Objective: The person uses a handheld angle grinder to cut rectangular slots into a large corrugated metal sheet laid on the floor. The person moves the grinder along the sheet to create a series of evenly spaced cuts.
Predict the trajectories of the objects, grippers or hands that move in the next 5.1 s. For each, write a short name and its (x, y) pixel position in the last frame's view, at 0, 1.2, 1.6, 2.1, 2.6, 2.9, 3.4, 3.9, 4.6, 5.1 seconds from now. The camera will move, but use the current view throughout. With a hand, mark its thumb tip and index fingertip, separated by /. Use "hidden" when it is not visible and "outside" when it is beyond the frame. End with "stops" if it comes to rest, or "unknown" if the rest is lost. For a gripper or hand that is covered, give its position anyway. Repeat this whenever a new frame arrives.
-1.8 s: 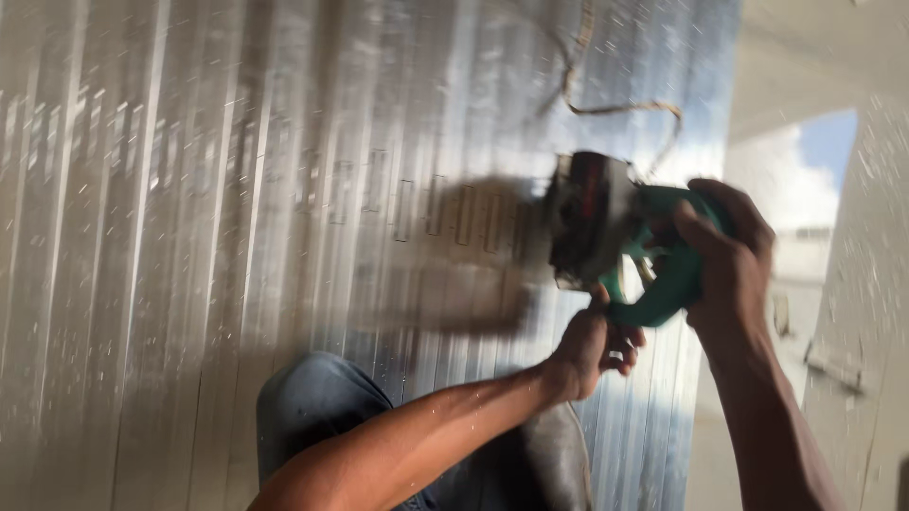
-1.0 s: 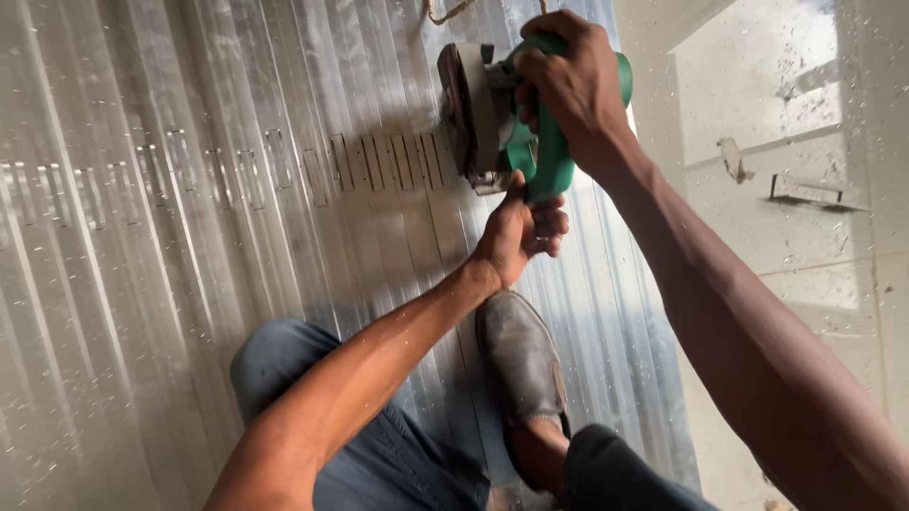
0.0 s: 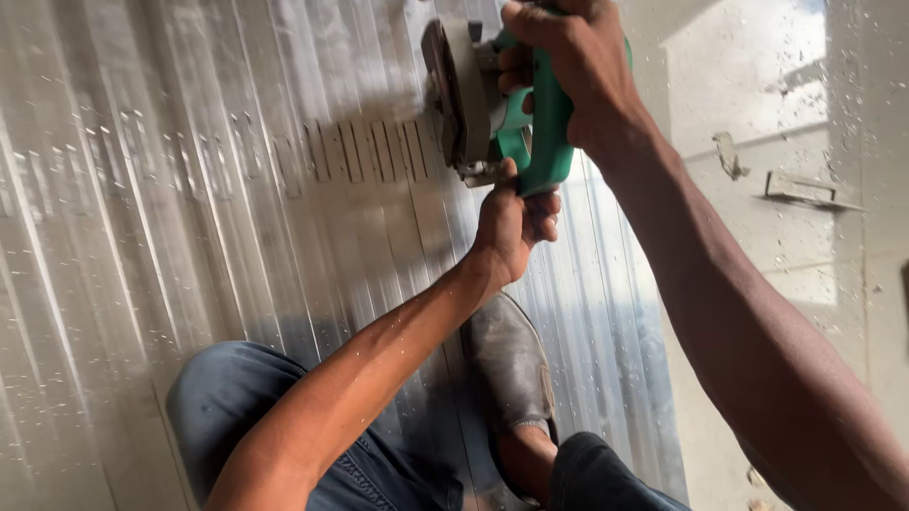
green handheld power cutter: (508, 97) (512, 92) (506, 88) (507, 88) (508, 92) (506, 92) (503, 90) (504, 86) (503, 80) (501, 67)
left hand: (505, 156)/(552, 188) (514, 160)/(553, 192) (509, 155)/(548, 200) (504, 154)/(544, 197) (502, 158)/(540, 202) (498, 157)/(538, 203) (496, 154)/(535, 201) (498, 153)/(535, 201) (502, 146)/(538, 187) (503, 137)/(540, 175)
right hand: (515, 23)/(519, 16) (523, 47)/(530, 34) (515, 51)/(520, 15) (524, 61)/(529, 26) (528, 71)/(532, 37) (526, 74)/(529, 36) (522, 71)/(526, 40) (523, 66)/(529, 38) (524, 62)/(526, 28) (524, 54)/(522, 15)

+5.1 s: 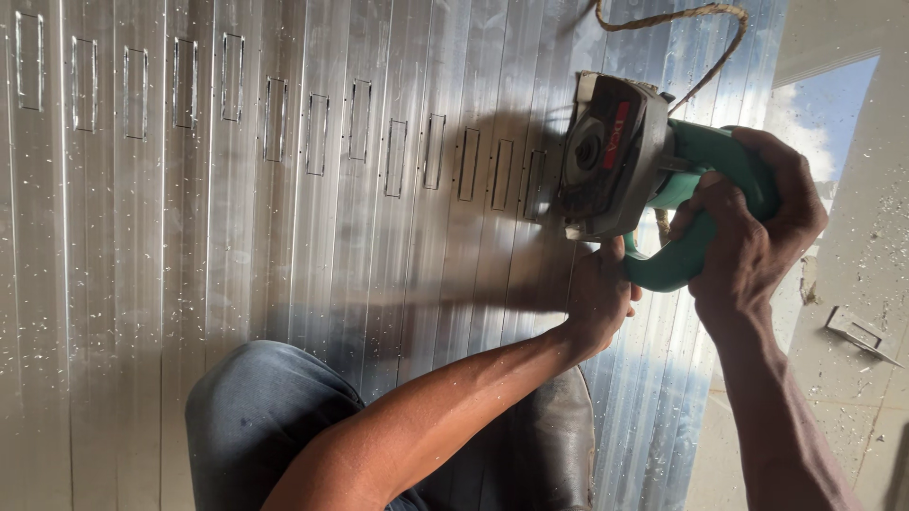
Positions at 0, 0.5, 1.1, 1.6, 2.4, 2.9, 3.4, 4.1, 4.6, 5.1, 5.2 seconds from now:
green handheld power cutter: (658, 170) (659, 168) (661, 166) (683, 202) (660, 195) (664, 196) (662, 194) (660, 193) (662, 188) (663, 178) (662, 178)
left hand: (616, 228)/(637, 276) (619, 226)/(639, 279) (620, 227)/(643, 277) (626, 259)/(675, 298) (604, 269)/(653, 301) (607, 267)/(655, 303) (608, 262)/(651, 291) (606, 260)/(650, 294) (607, 258)/(655, 292) (607, 249)/(653, 281) (607, 248)/(653, 281)
right hand: (714, 191)/(726, 147) (715, 181)/(727, 142) (720, 177)/(734, 132) (747, 205)/(760, 164) (720, 213)/(731, 175) (722, 215)/(732, 175) (722, 213)/(733, 175) (720, 221)/(733, 177) (723, 212)/(735, 167) (725, 203)/(737, 160) (724, 200)/(736, 158)

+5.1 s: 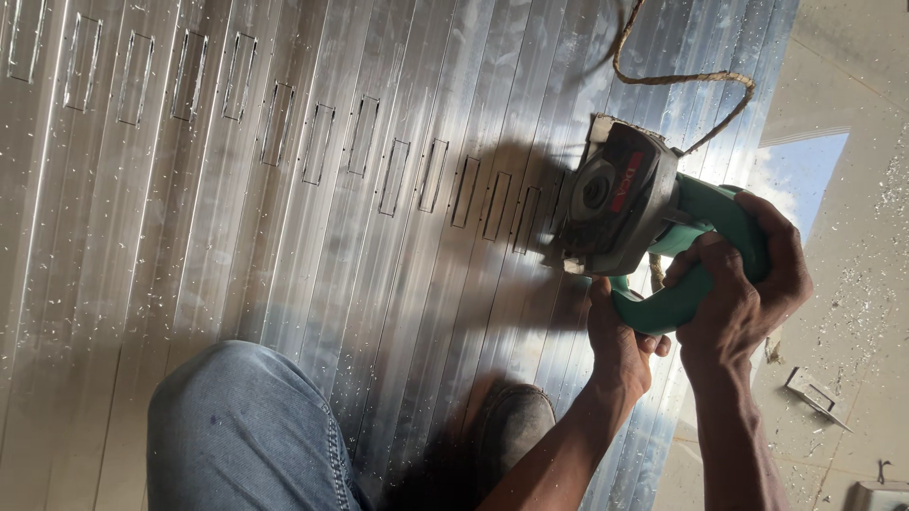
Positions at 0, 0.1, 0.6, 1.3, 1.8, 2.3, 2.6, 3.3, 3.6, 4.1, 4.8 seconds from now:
green handheld power cutter: (658, 213) (657, 212) (695, 224) (682, 240) (673, 238) (672, 237) (668, 238) (664, 239) (665, 236) (671, 233) (678, 223)
left hand: (596, 273)/(635, 307) (597, 271)/(635, 306) (626, 288)/(676, 324) (617, 301)/(666, 339) (610, 295)/(655, 331) (610, 294)/(653, 325) (608, 291)/(642, 316) (604, 294)/(638, 331) (604, 292)/(640, 328) (608, 290)/(645, 322) (612, 279)/(649, 306)
right hand: (716, 239)/(727, 204) (715, 237)/(726, 202) (764, 238)/(774, 199) (751, 258)/(760, 223) (734, 261)/(745, 225) (735, 261)/(746, 224) (729, 260)/(737, 224) (719, 273)/(732, 238) (721, 271)/(734, 234) (728, 261)/(740, 226) (733, 256)/(741, 216)

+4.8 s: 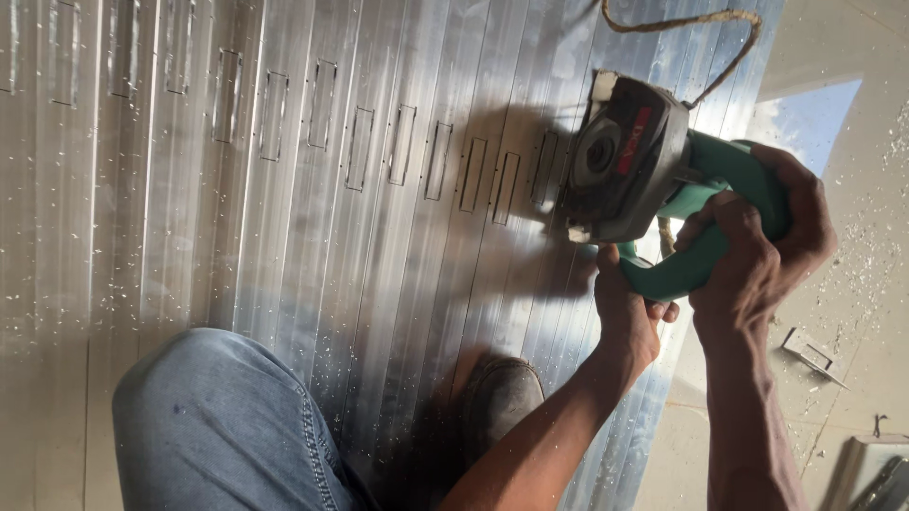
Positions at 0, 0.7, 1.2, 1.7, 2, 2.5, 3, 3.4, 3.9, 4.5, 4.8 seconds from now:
green handheld power cutter: (669, 176) (671, 200) (663, 198) (658, 197) (653, 197) (655, 191) (661, 178) (661, 172) (705, 192) (776, 141) (812, 203)
left hand: (601, 241)/(641, 266) (607, 264)/(655, 303) (602, 259)/(644, 300) (598, 255)/(637, 299) (595, 253)/(629, 301) (595, 249)/(633, 292) (596, 239)/(635, 282) (595, 236)/(636, 273) (631, 256)/(674, 296) (714, 215)/(768, 238) (743, 252)/(785, 273)
right hand: (729, 207)/(737, 163) (734, 220)/(747, 181) (721, 222)/(736, 184) (716, 224)/(728, 187) (709, 225)/(720, 190) (712, 217)/(724, 180) (719, 204)/(736, 159) (718, 199)/(734, 152) (777, 202)/(791, 156) outside outside

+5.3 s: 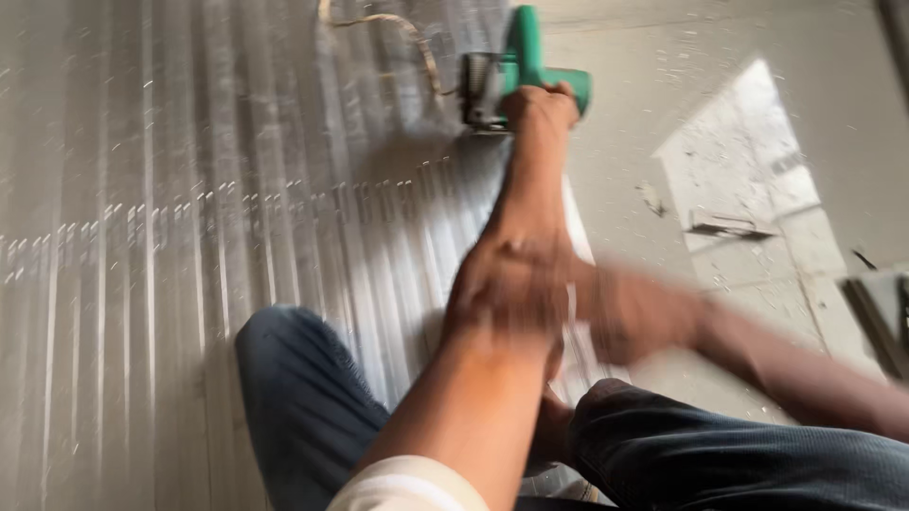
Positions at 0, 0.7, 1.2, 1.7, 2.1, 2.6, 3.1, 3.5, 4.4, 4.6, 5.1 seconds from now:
green handheld power cutter: (517, 82) (521, 85) (529, 106) (542, 89) (529, 100) (523, 124) (529, 137) (532, 112) (527, 116) (527, 112) (528, 105)
left hand: (505, 89)/(527, 84) (521, 102)/(540, 95) (534, 142)/(567, 130) (358, 234)/(339, 225) (431, 239)/(406, 211) (433, 261)/(411, 234) (440, 261)/(415, 236) (540, 220)/(527, 203) (535, 169)/(571, 162) stops
right hand: (559, 305)/(514, 258) (612, 193)/(602, 170) (534, 68)/(532, 45) (534, 45)/(531, 33) (529, 41)/(533, 31) (527, 83)/(530, 72) (529, 95)/(531, 83) (534, 60)/(533, 48) (534, 77)/(526, 61) (535, 76)/(533, 61) (529, 68)/(528, 58)

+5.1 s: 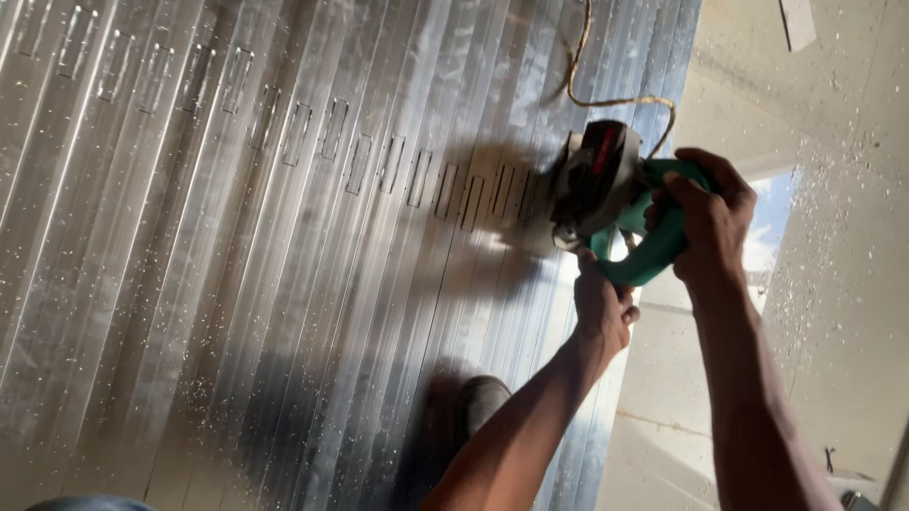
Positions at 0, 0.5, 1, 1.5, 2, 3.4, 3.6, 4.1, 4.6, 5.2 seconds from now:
green handheld power cutter: (628, 199) (625, 220) (624, 217) (624, 217) (622, 217) (618, 211) (619, 205) (620, 198) (625, 200) (631, 220)
left hand: (582, 253)/(617, 278) (579, 274)/(616, 300) (577, 271)/(613, 296) (576, 272)/(610, 298) (576, 271)/(608, 299) (577, 267)/(607, 293) (575, 262)/(606, 289) (574, 255)/(604, 280) (580, 258)/(610, 286) (583, 276)/(614, 304)
right hand: (671, 181)/(675, 155) (663, 209)/(668, 183) (664, 211)/(667, 184) (663, 217)/(666, 187) (660, 218)/(665, 188) (662, 215)/(665, 185) (661, 210)/(665, 181) (660, 203)/(665, 173) (664, 203)/(672, 167) (669, 221)/(675, 190)

